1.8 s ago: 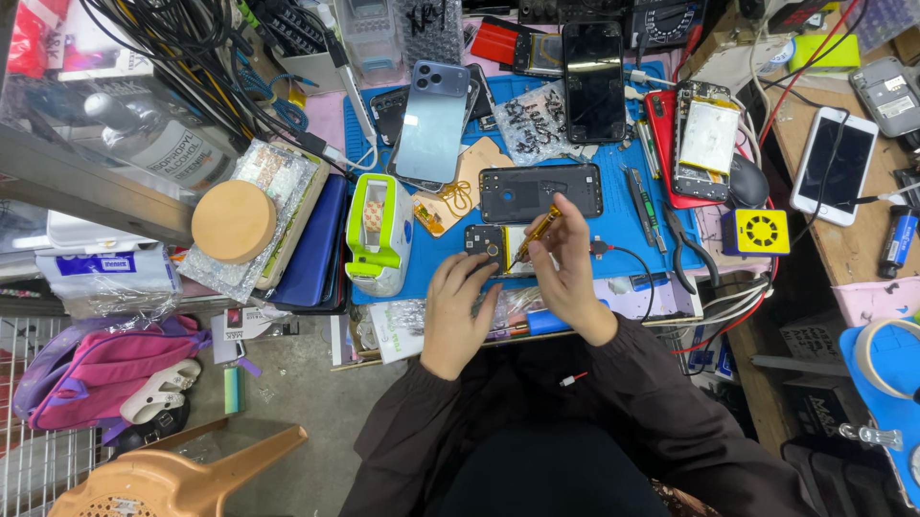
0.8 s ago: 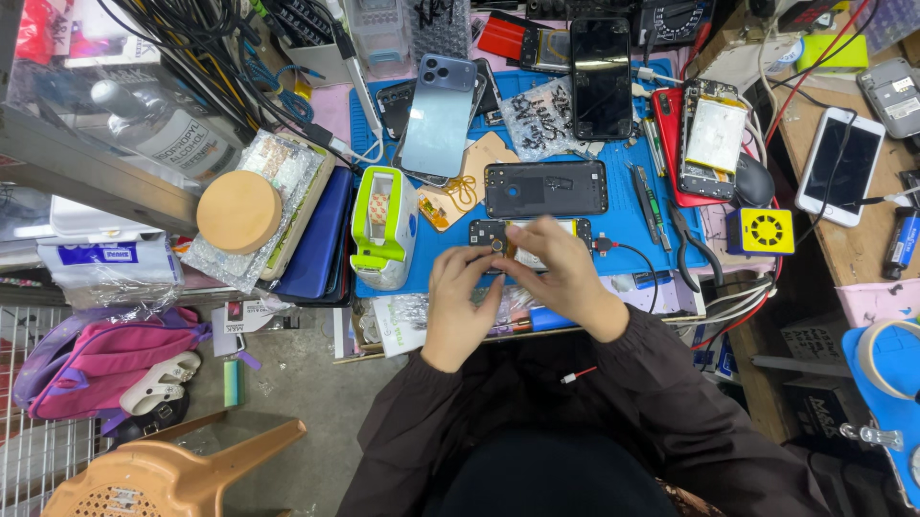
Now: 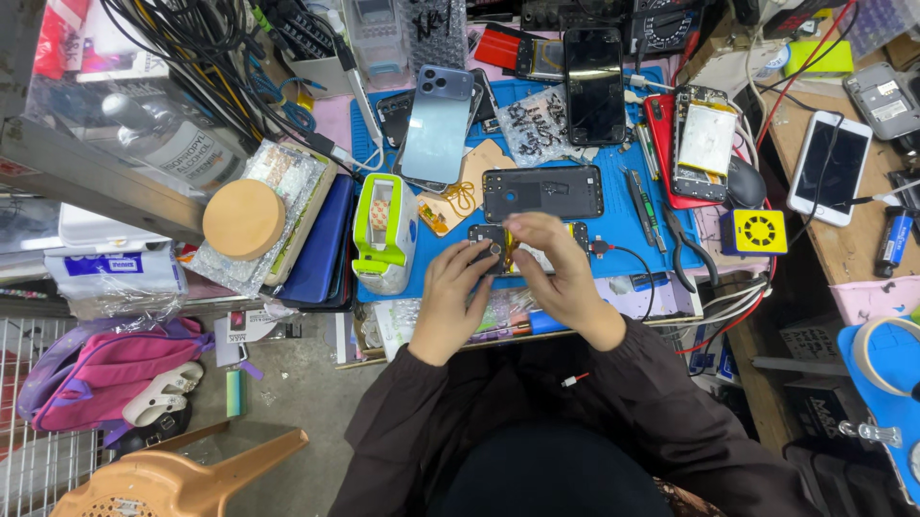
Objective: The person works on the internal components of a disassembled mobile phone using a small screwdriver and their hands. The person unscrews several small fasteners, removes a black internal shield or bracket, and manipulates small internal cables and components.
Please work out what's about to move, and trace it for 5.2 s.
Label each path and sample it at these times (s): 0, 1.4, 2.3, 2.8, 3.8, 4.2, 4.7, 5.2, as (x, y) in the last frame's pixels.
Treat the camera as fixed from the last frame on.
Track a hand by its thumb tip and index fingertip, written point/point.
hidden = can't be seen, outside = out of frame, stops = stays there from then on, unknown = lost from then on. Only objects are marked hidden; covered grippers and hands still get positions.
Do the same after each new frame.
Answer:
small gold screwdriver: (509, 240) (620, 182) (610, 168) (573, 186) (578, 182) (558, 200) (545, 205) (552, 207)
left hand: (489, 283)/(494, 258) (498, 296)/(495, 263) (498, 296)/(495, 261) (515, 246)/(508, 224) (525, 221)/(522, 214) (518, 229)/(512, 223) (512, 234)/(508, 228) (492, 259)/(498, 242)
right hand: (512, 261)/(514, 237) (602, 195)/(650, 164) (595, 177)/(638, 146) (568, 195)/(603, 159) (570, 188)/(607, 154) (551, 216)/(584, 176) (538, 221)/(563, 181) (547, 219)/(578, 174)

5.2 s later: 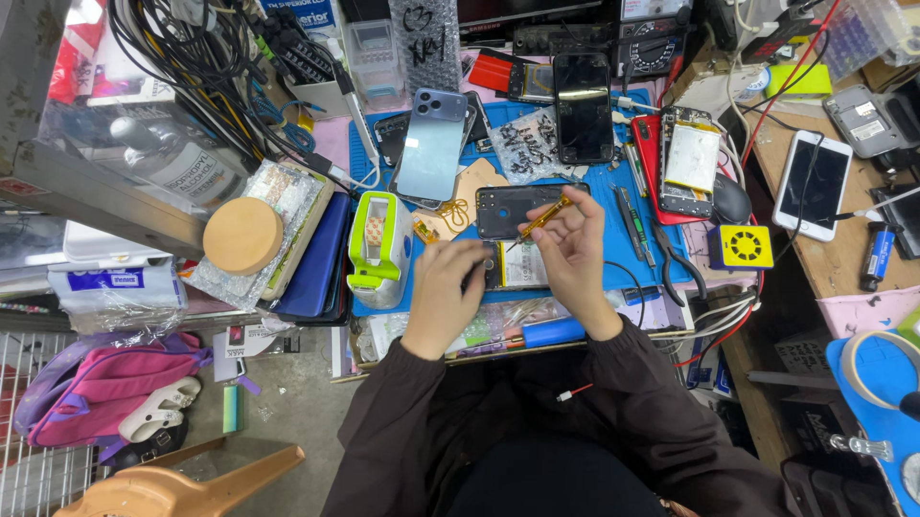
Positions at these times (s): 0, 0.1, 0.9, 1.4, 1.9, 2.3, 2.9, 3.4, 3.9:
small gold screwdriver: (540, 220) (531, 227) (509, 242) (494, 236) (509, 237) (510, 232) (556, 204) (595, 181) (586, 176)
left hand: (483, 271)/(488, 254) (489, 286)/(490, 271) (489, 289)/(489, 274) (485, 281)/(485, 266) (496, 300)/(485, 257) stops
right hand: (536, 232)/(565, 188) (526, 241)/(549, 199) (508, 258)/(512, 222) (499, 249)/(493, 218) (490, 251)/(498, 214) (496, 245)/(508, 207) (488, 262)/(486, 237) (579, 186)/(615, 157) (572, 182)/(606, 153)

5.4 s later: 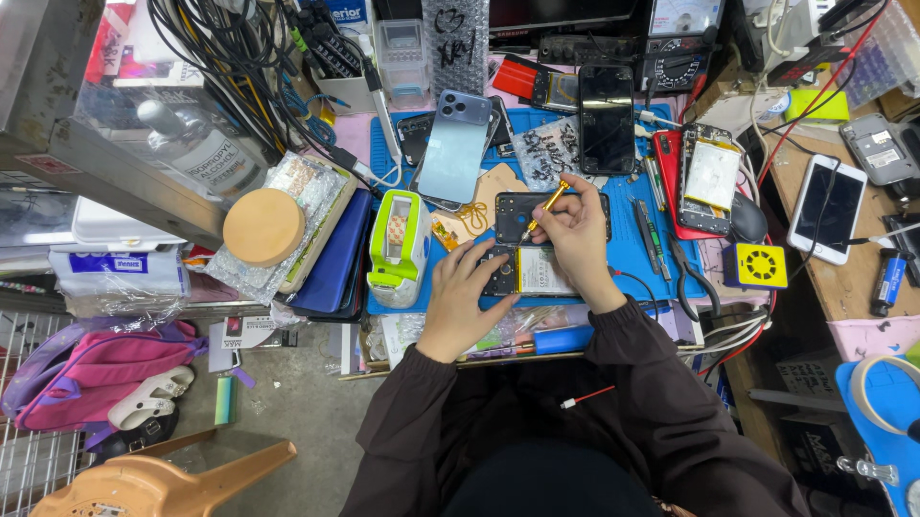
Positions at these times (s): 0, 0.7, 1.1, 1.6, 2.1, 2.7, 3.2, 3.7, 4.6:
small gold screwdriver: (546, 207) (555, 206) (549, 208) (527, 236) (523, 228) (534, 226) (522, 226) (598, 199) (587, 194)
left hand: (514, 300)/(502, 259) (519, 302)/(506, 254) (519, 301)/(508, 255) (517, 302)/(506, 253) (499, 258)/(502, 237) (486, 264)/(487, 241) (484, 269)/(485, 245) (484, 267)/(485, 244) (476, 266)/(482, 240)
right hand: (538, 212)/(562, 178) (546, 215)/(571, 177) (540, 218)/(564, 179) (518, 244)/(528, 209) (518, 236)/(526, 217) (514, 224)/(529, 198) (517, 244)/(522, 215) (585, 205)/(619, 174) (580, 197)/(614, 166)

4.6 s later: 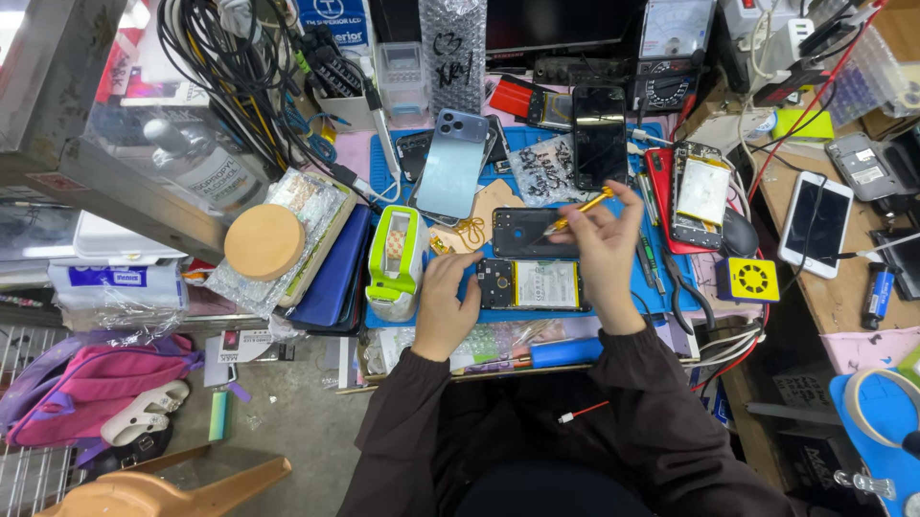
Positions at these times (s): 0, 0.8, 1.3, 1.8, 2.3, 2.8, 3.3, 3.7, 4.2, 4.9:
small gold screwdriver: (581, 210) (524, 231) (525, 232) (521, 236) (517, 241) (494, 269) (521, 243) stops
left hand: (472, 280)/(478, 255) (472, 280)/(478, 256) (474, 280)/(476, 268) (484, 280)/(483, 271) (486, 283)/(481, 277) (482, 285)/(480, 279) (490, 289)/(479, 266) stops
right hand: (574, 212)/(607, 183) (518, 234)/(539, 202) (521, 237)/(540, 204) (520, 240)/(538, 207) (516, 248)/(537, 211) (499, 279)/(495, 259) (521, 254)/(539, 219) stops

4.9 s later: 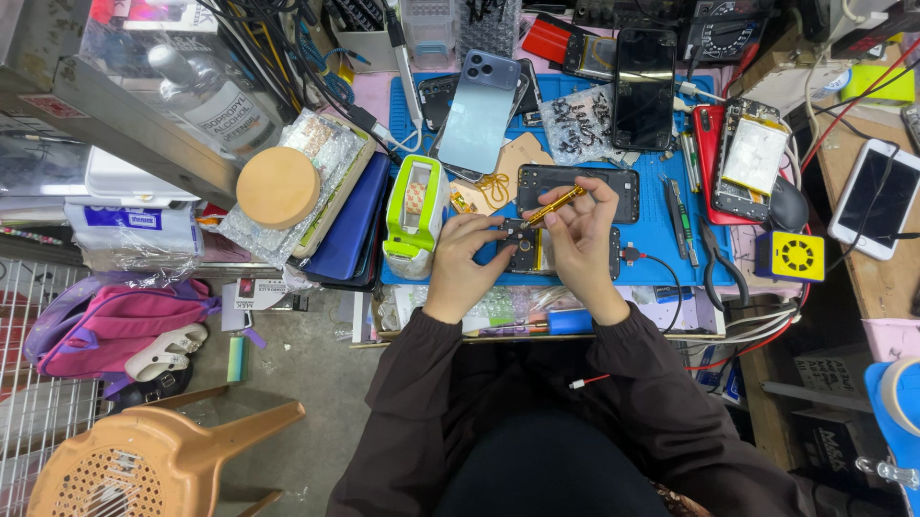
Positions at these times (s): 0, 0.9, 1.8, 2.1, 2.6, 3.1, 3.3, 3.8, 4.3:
small gold screwdriver: (552, 207) (555, 205) (532, 214) (533, 213) (530, 215) (527, 217) (527, 217) (514, 216) (509, 205)
left hand: (510, 251)/(504, 235) (503, 246)/(502, 232) (498, 245)/(500, 234) (499, 247)/(504, 234) (496, 248)/(501, 236) (497, 249)/(502, 238) (497, 248)/(501, 236) (497, 246)/(500, 226) (486, 237)/(495, 211)
right hand: (550, 216)/(576, 180) (550, 215)/(578, 178) (535, 225)/(546, 194) (535, 223)/(550, 192) (533, 226)/(543, 196) (530, 228)/(539, 197) (531, 227)/(539, 197) (510, 226)/(506, 196) (507, 226)/(512, 202)

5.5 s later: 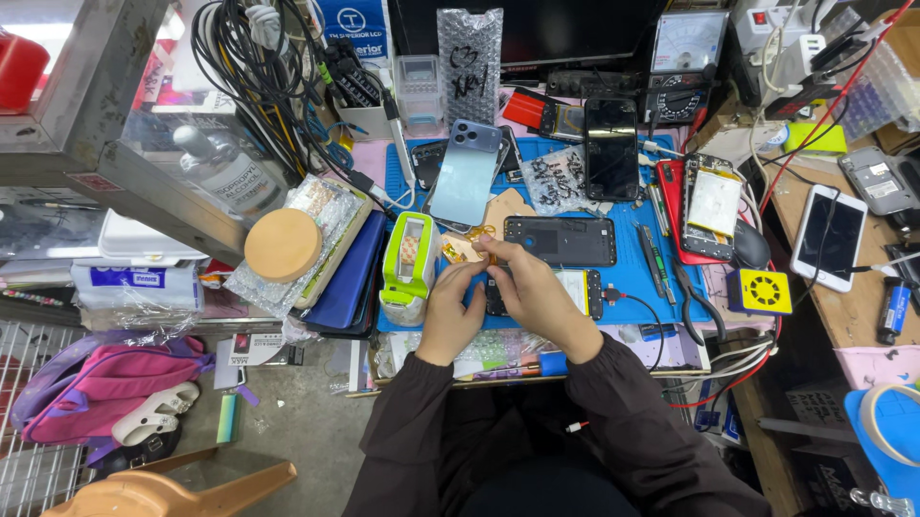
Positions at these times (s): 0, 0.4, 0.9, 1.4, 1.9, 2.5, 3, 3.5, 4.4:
small gold screwdriver: hidden (574, 224) (613, 216) (604, 217) (589, 221) (587, 232) (570, 231) (543, 253) (529, 259)
left hand: (479, 286)/(484, 262) (484, 289)/(495, 273) (486, 288)/(492, 270) (510, 272)/(512, 253) (531, 252)/(532, 245) (529, 265)/(528, 252) (517, 267)/(515, 245) (484, 295)/(487, 282) (473, 303)/(479, 285)
right hand: (491, 271)/(488, 242) (556, 235)/(583, 204) (600, 219)/(632, 194) (594, 220)/(626, 192) (583, 219)/(614, 195) (575, 236)/(611, 204) (567, 234)/(599, 202) (542, 260)/(563, 223) (527, 268)/(547, 235)

